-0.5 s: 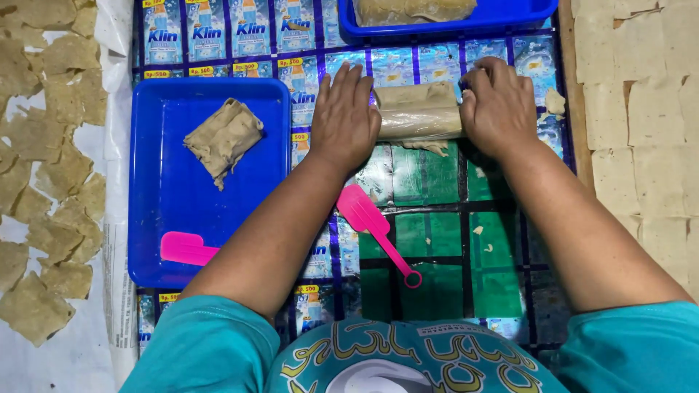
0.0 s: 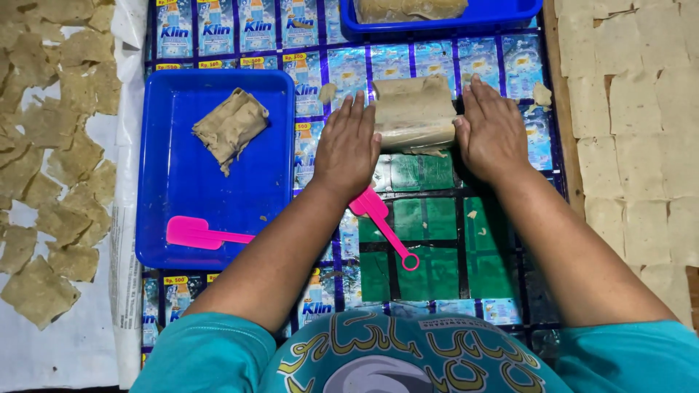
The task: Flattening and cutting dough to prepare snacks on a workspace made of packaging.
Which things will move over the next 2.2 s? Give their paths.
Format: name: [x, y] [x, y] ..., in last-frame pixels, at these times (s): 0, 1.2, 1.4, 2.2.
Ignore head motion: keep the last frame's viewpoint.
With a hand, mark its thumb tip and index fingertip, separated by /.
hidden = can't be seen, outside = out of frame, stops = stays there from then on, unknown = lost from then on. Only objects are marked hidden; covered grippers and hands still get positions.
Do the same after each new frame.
plastic-wrapped rolling pin: [415, 133] [412, 108] [411, 104] [427, 119]
left hand: [378, 136]/[372, 107] [367, 75]/[357, 36] [361, 70]/[352, 26] [382, 154]/[368, 119]
right hand: [457, 118]/[466, 88] [446, 53]/[462, 16] [442, 48]/[464, 11] [453, 147]/[469, 119]

